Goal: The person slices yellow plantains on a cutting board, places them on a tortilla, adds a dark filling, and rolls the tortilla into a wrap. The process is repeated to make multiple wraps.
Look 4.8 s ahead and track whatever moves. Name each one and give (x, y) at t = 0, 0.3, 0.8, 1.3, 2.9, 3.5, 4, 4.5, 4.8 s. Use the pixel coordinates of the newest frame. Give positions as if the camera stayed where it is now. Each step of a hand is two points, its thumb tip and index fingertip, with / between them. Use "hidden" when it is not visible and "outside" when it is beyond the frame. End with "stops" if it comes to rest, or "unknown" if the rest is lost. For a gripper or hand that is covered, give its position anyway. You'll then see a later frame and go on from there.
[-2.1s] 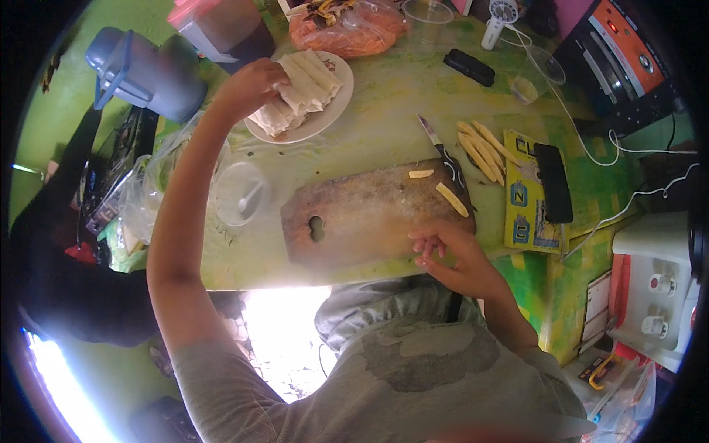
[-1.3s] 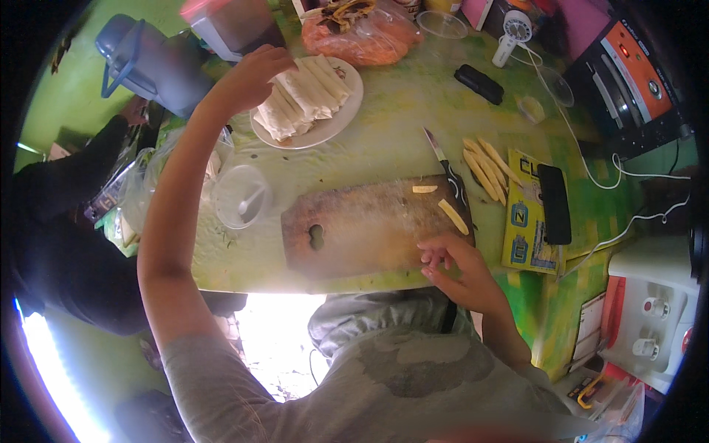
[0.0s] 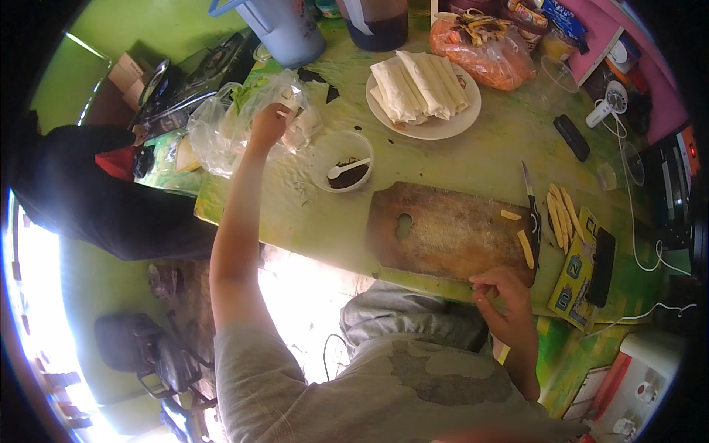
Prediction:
round white tortilla: hidden hidden hidden hidden (282, 112) (314, 114) (433, 214) (451, 254) (459, 293)
left hand: (287, 118)/(287, 111) (289, 120)/(283, 112) (290, 119)/(282, 116) (285, 116)/(281, 117) (271, 111)/(269, 109) (291, 125)/(297, 108) (466, 194)/(467, 173) (457, 226)/(446, 212) (441, 278)/(457, 256)
right hand: (477, 297)/(474, 280) (473, 296)/(471, 277) (470, 296)/(469, 275) (470, 296)/(468, 275) (475, 301)/(473, 284) (473, 298)/(471, 284) (473, 253)/(502, 205) (488, 282)/(488, 259) (503, 300)/(493, 276)

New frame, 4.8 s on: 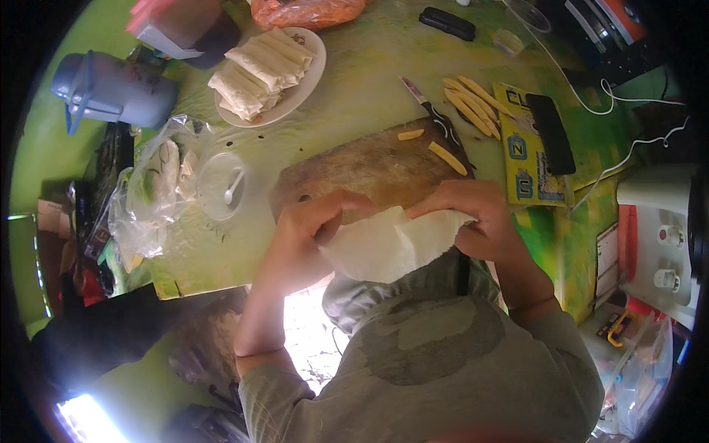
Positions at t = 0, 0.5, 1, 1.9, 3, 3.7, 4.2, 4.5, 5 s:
round white tortilla: (393, 244) (344, 130) (363, 172) (361, 179) stops
long yellow plantain strip: (448, 158) (448, 158) (448, 158) (447, 158) (391, 194) stops
short yellow plantain piece: (410, 135) (410, 135) (410, 135) (410, 135) hidden hidden (432, 148) (438, 149) (358, 210)
left hand: (361, 241)/(363, 211) (291, 159)/(299, 125) (346, 235)/(353, 209) (357, 251)/(367, 237) (358, 257)/(366, 242) (358, 251)/(367, 243) (358, 252)/(366, 242) (361, 253)/(365, 243) (356, 232)/(350, 221)
right hand: (440, 230)/(413, 211) (426, 121)/(385, 105) (423, 207)/(406, 190) (451, 174)/(456, 157) (404, 193)/(401, 184) (433, 148)/(424, 135) (438, 153)/(436, 141) (454, 151)/(446, 136) (376, 217)/(365, 201)

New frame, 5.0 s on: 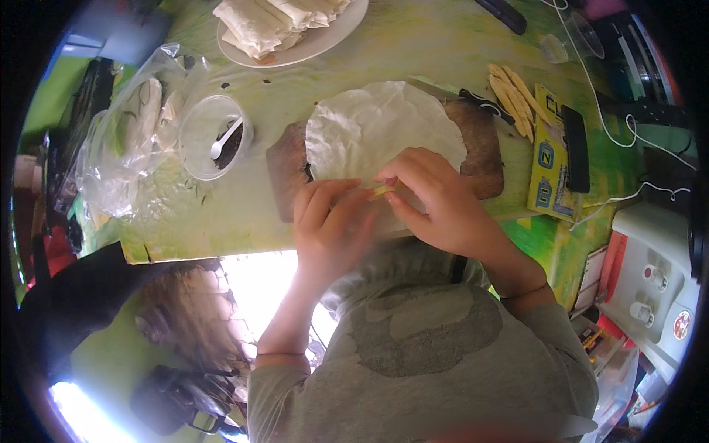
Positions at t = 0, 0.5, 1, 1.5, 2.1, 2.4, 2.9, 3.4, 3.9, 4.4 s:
long yellow plantain strip: (417, 173) (413, 175) (406, 182) (407, 180) (410, 185) (415, 176) (403, 183) stops
short yellow plantain piece: (382, 190) (385, 188) (385, 189) (381, 188) (384, 192) (368, 190) (361, 194) (362, 200) (372, 190) (378, 187)
left hand: (366, 210)/(364, 197) (367, 199)/(366, 187) (371, 201)/(372, 189) (366, 200)/(366, 188) (371, 204)/(378, 185) (369, 199)/(370, 184) (364, 200)/(357, 189) (359, 206)/(351, 195) (361, 198)/(357, 187) (367, 185)/(360, 178)
right hand: (396, 199)/(388, 179) (428, 183)/(423, 164) (421, 186)/(423, 177) (423, 185)/(424, 175) (417, 191)/(416, 178) (427, 189)/(426, 174) (418, 191)/(413, 180) (417, 181)/(411, 173) (414, 180)/(409, 173) (414, 174)/(409, 167)

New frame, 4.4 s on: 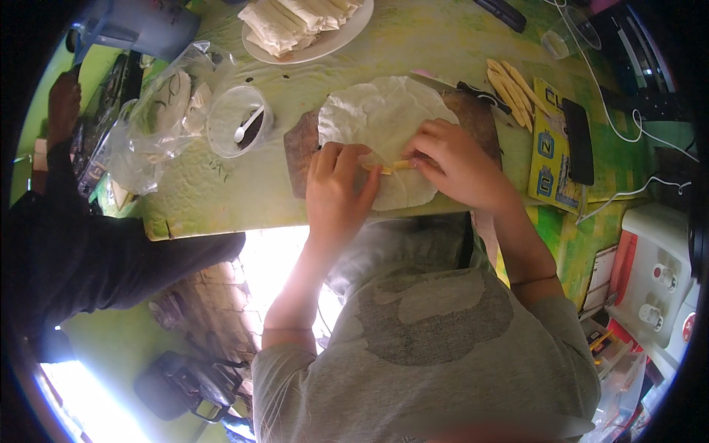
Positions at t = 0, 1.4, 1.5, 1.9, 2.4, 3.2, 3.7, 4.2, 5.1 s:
clear plastic tub of dark sprinkles: (239, 121) (239, 121) (239, 121) (239, 121) (239, 121) (239, 121) (239, 121) (239, 121) (391, 148)
small white plastic spoon: (247, 125) (247, 125) (247, 125) (247, 125) (247, 125) (247, 125) (247, 125) (247, 125) (383, 148)
left hand: (374, 169)/(367, 162) (372, 176)/(376, 166) (372, 176)/(376, 165) (371, 176)/(377, 165) (371, 177)/(377, 165) (373, 177)/(372, 169) (362, 175)/(361, 160) (207, 158)/(205, 159) (354, 164)/(343, 176)
right hand: (417, 160)/(413, 153) (410, 169)/(411, 159) (412, 169)/(414, 160) (415, 166)/(418, 156) (418, 174)/(416, 163) (411, 173)/(410, 162) (418, 161)/(412, 141) (460, 149)/(455, 128) (412, 166)/(421, 149)

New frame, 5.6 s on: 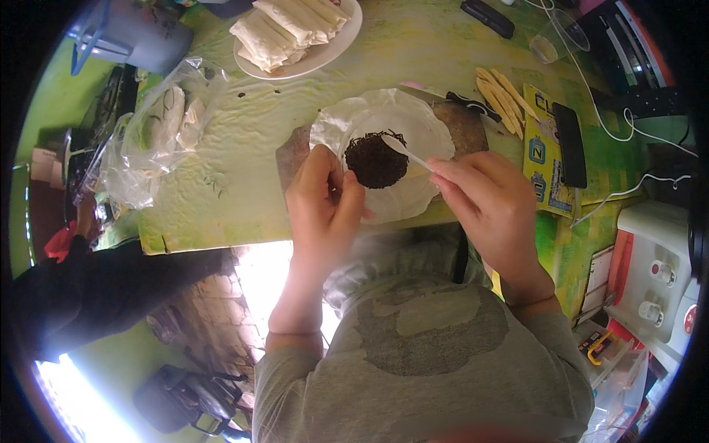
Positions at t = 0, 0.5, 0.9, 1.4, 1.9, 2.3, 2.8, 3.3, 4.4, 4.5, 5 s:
clear plastic tub of dark sprinkles: (383, 158) (386, 157) (381, 157) (309, 154) (290, 156) stops
small white plastic spoon: (405, 152) (391, 171) (390, 176) (396, 168) (398, 180) (414, 176) (419, 174) (444, 170) (395, 181) (395, 178) (425, 168)
left hand: (349, 175)/(339, 189) (354, 175)/(343, 188) (346, 172)/(338, 186) (282, 173)/(284, 184) (263, 178)/(267, 185) (262, 176)/(267, 185) (257, 174)/(262, 186) stops
right hand: (441, 186)/(439, 170) (422, 194)/(416, 184) (409, 187)/(408, 178) (422, 177)/(415, 166) (419, 185)/(414, 176) (437, 181)/(432, 173) (445, 181)/(442, 175) (467, 179)/(462, 171) (425, 186)/(416, 176) (421, 186)/(414, 177) (451, 178)/(445, 167)

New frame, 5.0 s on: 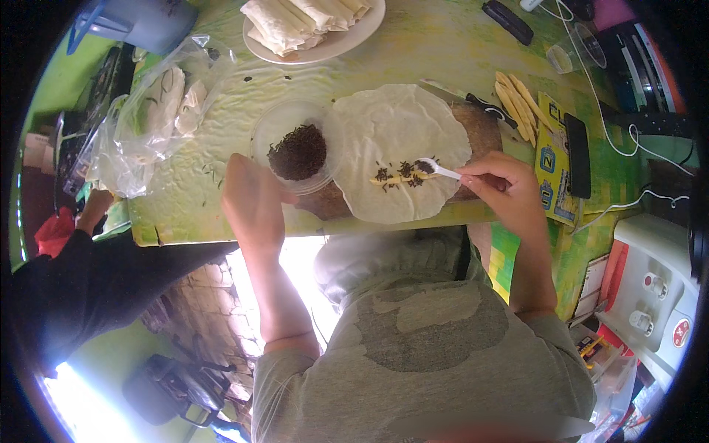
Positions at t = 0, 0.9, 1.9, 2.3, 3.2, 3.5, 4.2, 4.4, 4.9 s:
round white tortilla: (400, 151) (400, 151) (400, 151) (390, 149) (393, 143) (391, 137) stops
clear plastic tub of dark sprinkles: (298, 147) (338, 168) (242, 151) stops
small white plastic spoon: (438, 168) (352, 158) (252, 144) stops
left hand: (264, 169)/(266, 178) (295, 183)/(296, 194) (221, 190)/(218, 188) (372, 233)/(377, 218) (364, 204)/(370, 198) (362, 182)/(361, 173) (394, 188)/(405, 165) (398, 186)/(408, 163) (405, 185)/(413, 163)
right hand: (465, 181)/(460, 170) (387, 172)/(391, 163) (435, 219)/(432, 195) (438, 219)/(432, 205) (442, 191)/(444, 182) (436, 173)/(442, 165) (444, 158)/(449, 139) (461, 162)/(474, 139) (451, 162)/(467, 150)

